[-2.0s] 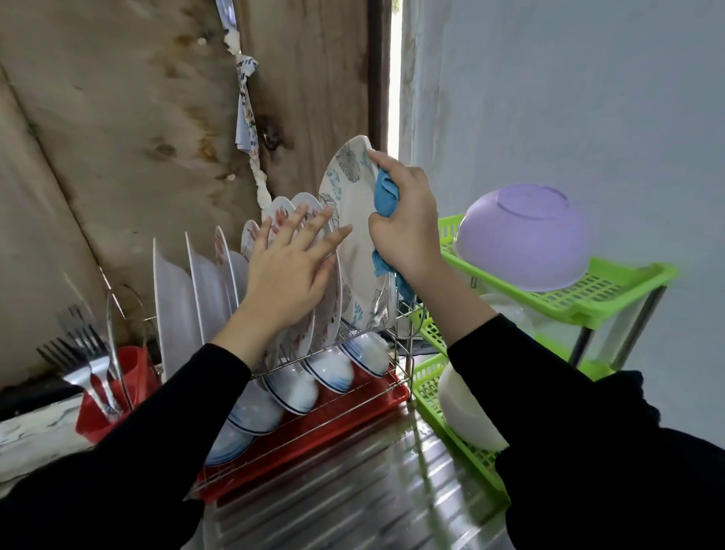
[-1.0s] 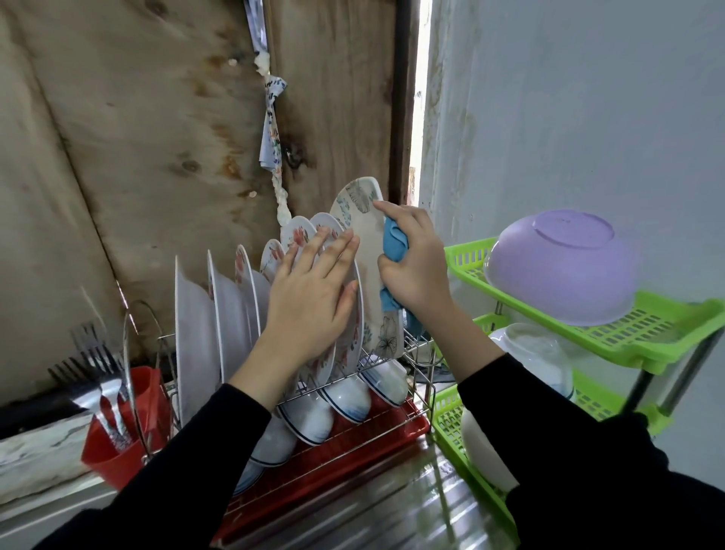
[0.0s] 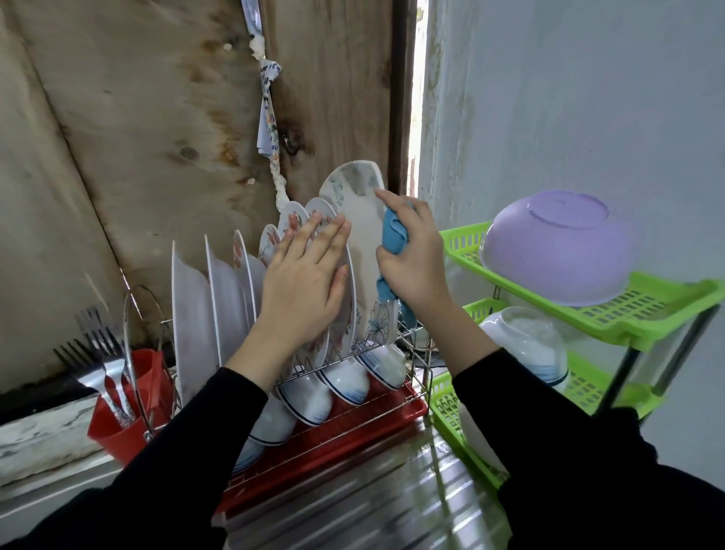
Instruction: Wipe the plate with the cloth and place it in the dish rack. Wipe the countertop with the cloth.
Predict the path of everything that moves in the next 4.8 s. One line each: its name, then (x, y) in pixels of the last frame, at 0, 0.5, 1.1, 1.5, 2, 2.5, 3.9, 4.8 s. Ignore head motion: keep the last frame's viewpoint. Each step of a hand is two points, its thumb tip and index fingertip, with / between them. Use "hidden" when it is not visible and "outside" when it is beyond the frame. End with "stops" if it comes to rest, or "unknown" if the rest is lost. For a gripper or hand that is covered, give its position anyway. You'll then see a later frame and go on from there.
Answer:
large white patterned plate: (364, 252) (368, 252) (376, 259) (376, 259) (376, 259) hidden hidden hidden
blue cloth: (393, 240) (399, 243) (443, 372) outside hidden hidden hidden hidden
left hand: (342, 261)/(340, 220) (346, 266)/(347, 223) (327, 392)/(319, 332) outside unknown
right hand: (388, 249)/(378, 191) (382, 238)/(386, 187) (411, 360)/(443, 299) outside/(360, 520) unknown

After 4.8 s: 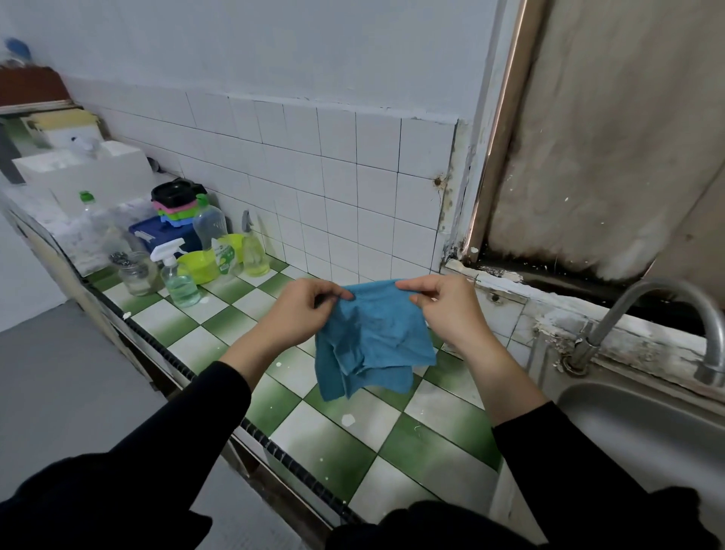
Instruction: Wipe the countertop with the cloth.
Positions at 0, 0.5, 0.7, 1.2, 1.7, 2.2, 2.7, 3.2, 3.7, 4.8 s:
blue cloth: (372, 338) (365, 341) (354, 354) (334, 408) (333, 422) (329, 429) (399, 351) (343, 408) (405, 466) (393, 439)
left hand: (334, 303)/(352, 301) (317, 307)/(354, 313) (337, 329)/(346, 321) (311, 377)/(315, 370) (289, 448)/(310, 440) (265, 420)/(254, 402) (270, 407)/(250, 400) (285, 404)/(276, 390) (304, 404)/(304, 385) (305, 405)/(303, 381)
right hand: (415, 296)/(397, 284) (401, 318)/(390, 295) (395, 330)/(384, 306) (373, 378)/(367, 372) (365, 445)/(352, 447) (311, 468)/(292, 443) (379, 348)/(380, 330) (317, 413)/(319, 395) (387, 434)/(409, 419) (380, 423)/(396, 402)

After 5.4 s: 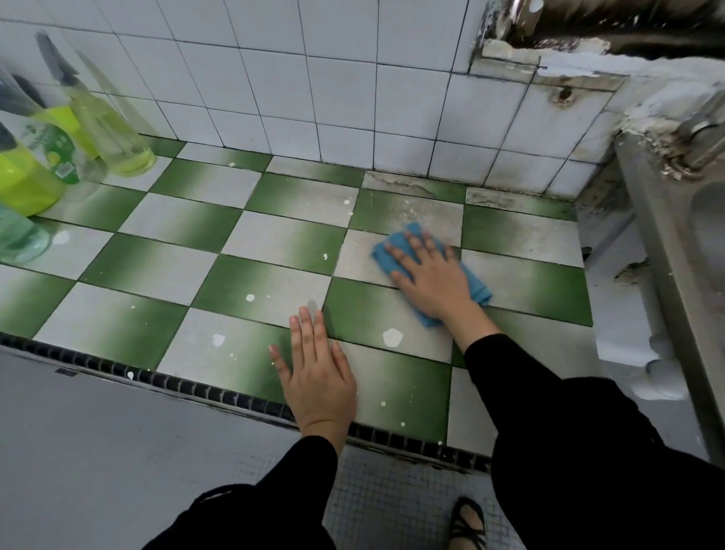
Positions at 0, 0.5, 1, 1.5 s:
blue cloth: (429, 273) (394, 339) (415, 385) (458, 398)
left hand: (328, 343)/(308, 311) (344, 341)/(332, 309) (401, 377)/(394, 342) (456, 403)/(436, 348)
right hand: (390, 272)/(386, 244) (383, 351)/(406, 313) (409, 413)/(430, 353) (460, 415)/(482, 363)

